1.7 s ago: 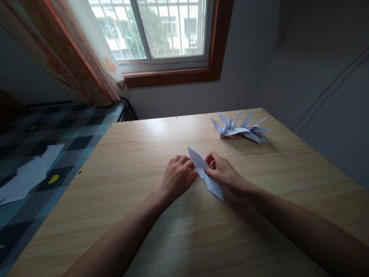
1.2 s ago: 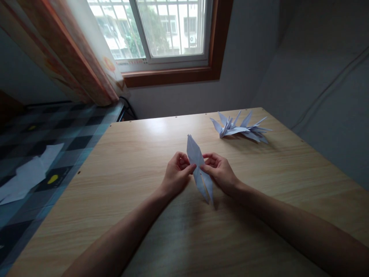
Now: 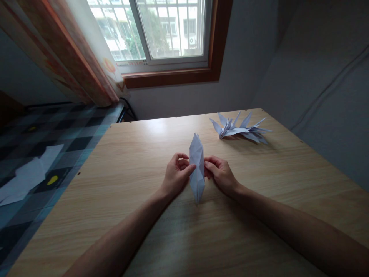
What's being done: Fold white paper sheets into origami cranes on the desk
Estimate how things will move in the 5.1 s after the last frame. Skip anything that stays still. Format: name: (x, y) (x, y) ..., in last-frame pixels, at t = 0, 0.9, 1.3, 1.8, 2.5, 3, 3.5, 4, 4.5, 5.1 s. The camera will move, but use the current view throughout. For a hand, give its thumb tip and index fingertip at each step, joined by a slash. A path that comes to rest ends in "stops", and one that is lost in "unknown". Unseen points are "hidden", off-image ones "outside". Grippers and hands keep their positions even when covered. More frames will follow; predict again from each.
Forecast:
white origami paper crane: (197, 167) (197, 168) (201, 164) (195, 159) (194, 161) (197, 171) (196, 165) (191, 167) (185, 163) (195, 169)
left hand: (197, 166)/(188, 160) (197, 166)/(192, 173) (199, 168)/(193, 176) (192, 162)/(196, 166) (200, 169)/(201, 165) (201, 169)/(200, 167) (197, 164)/(197, 170) (194, 163)/(193, 165) (188, 158)/(187, 160) (201, 169)/(201, 169)
right hand: (203, 162)/(200, 165) (200, 170)/(202, 171) (201, 170)/(206, 171) (197, 177)/(194, 168) (203, 166)/(200, 167) (199, 166)/(203, 166) (200, 167)/(203, 166) (194, 178)/(198, 179) (191, 183)/(195, 185) (198, 168)/(201, 164)

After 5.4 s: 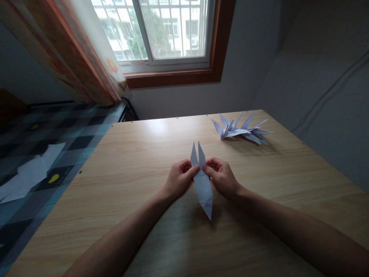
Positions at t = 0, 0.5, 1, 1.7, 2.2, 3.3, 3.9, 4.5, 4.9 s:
white origami paper crane: (201, 180) (202, 183) (208, 179) (201, 170) (200, 174) (197, 164) (199, 159) (196, 167) (195, 167)
left hand: (201, 168)/(199, 170) (202, 168)/(196, 169) (202, 181)/(203, 171) (199, 169)/(196, 167) (197, 166)/(188, 168) (196, 166)/(192, 151) (201, 169)/(197, 155) (197, 166)/(196, 167) (194, 162)/(190, 166)
right hand: (201, 166)/(205, 169) (200, 168)/(204, 171) (205, 162)/(211, 159) (209, 173)/(205, 167) (203, 167)/(208, 159) (200, 174)/(200, 168) (201, 171)/(209, 163) (199, 174)/(202, 171) (198, 175)/(202, 176)

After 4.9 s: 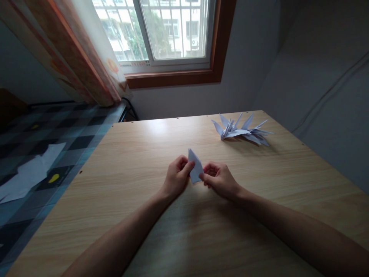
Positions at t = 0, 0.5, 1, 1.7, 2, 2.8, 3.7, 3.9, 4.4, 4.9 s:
white origami paper crane: (195, 167) (200, 159) (201, 160) (199, 161) (198, 165) (201, 170) (197, 177) (197, 177) (196, 177) (194, 175)
left hand: (195, 162)/(190, 166) (204, 174)/(197, 171) (201, 170)/(196, 168) (198, 170)/(189, 162) (199, 168)/(199, 161) (201, 170)/(203, 166) (202, 172)/(199, 166) (202, 173)/(200, 167) (201, 172)/(198, 167) (200, 169)/(194, 167)
right hand: (198, 176)/(202, 176) (197, 178)/(201, 175) (202, 171)/(203, 167) (203, 172)/(205, 166) (207, 169)/(203, 170) (209, 169)/(213, 164) (207, 174)/(204, 171) (205, 170)/(206, 170) (203, 173)/(204, 173) (200, 175)/(203, 169)

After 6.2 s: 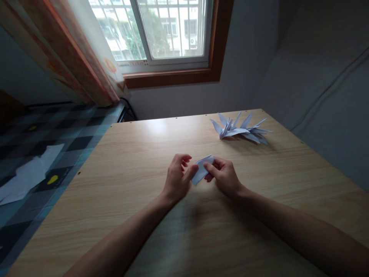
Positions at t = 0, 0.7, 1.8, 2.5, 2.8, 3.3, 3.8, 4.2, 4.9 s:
white origami paper crane: (202, 168) (199, 169) (201, 175) (199, 154) (199, 153) (199, 152) (213, 146) (227, 134) (228, 133)
left hand: (195, 165)/(191, 163) (204, 178)/(198, 179) (199, 176)/(193, 182) (180, 156)/(178, 161) (178, 154)/(175, 160) (177, 154)/(173, 159) (179, 154)/(175, 160) (178, 154)/(175, 160) (147, 147)/(153, 155)
right hand: (203, 163)/(204, 169) (198, 180)/(201, 170) (202, 167)/(207, 177) (220, 148)/(222, 154) (220, 149)/(223, 153) (220, 148)/(223, 152) (227, 140)/(229, 145) (240, 133)/(244, 139) (265, 134)/(264, 142)

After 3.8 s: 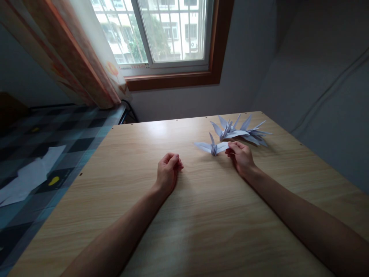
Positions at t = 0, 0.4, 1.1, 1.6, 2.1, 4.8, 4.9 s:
white origami paper crane: (214, 148) (227, 135) stops
left hand: (180, 156)/(176, 161) (180, 156)/(176, 161) (149, 148)/(155, 156) (175, 202)/(166, 151) (191, 232)/(192, 180) outside (114, 212)/(107, 204)
right hand: (227, 142)/(229, 147) (240, 135)/(244, 141) (265, 135)/(264, 144) (234, 193)/(232, 152) (221, 236)/(205, 183) unknown

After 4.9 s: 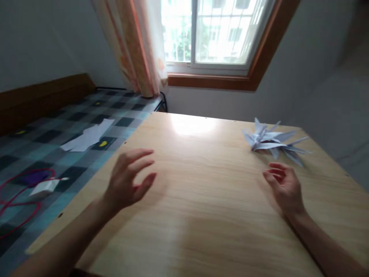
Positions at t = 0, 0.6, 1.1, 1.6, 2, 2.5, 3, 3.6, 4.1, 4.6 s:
white origami paper crane: (257, 142) (240, 147) (226, 152) (224, 153) (225, 155) (234, 160) (228, 157) (219, 158) (225, 159) (221, 162)
left hand: (151, 174)/(151, 164) (223, 164)/(218, 148) (223, 162)/(225, 163) (220, 159)/(220, 165) (219, 161)/(215, 157) (225, 168)/(227, 161) (221, 165)/(217, 164) (220, 162)/(211, 144) (219, 160)/(221, 163) (222, 167)/(213, 146)
right hand: (265, 171)/(270, 165) (243, 151)/(244, 144) (226, 168)/(236, 149) (224, 166)/(224, 165) (226, 164)/(225, 163) (225, 166)/(225, 159) (225, 165)/(233, 164) (223, 167)/(227, 161) (229, 166)/(226, 167) (225, 166)/(229, 160)

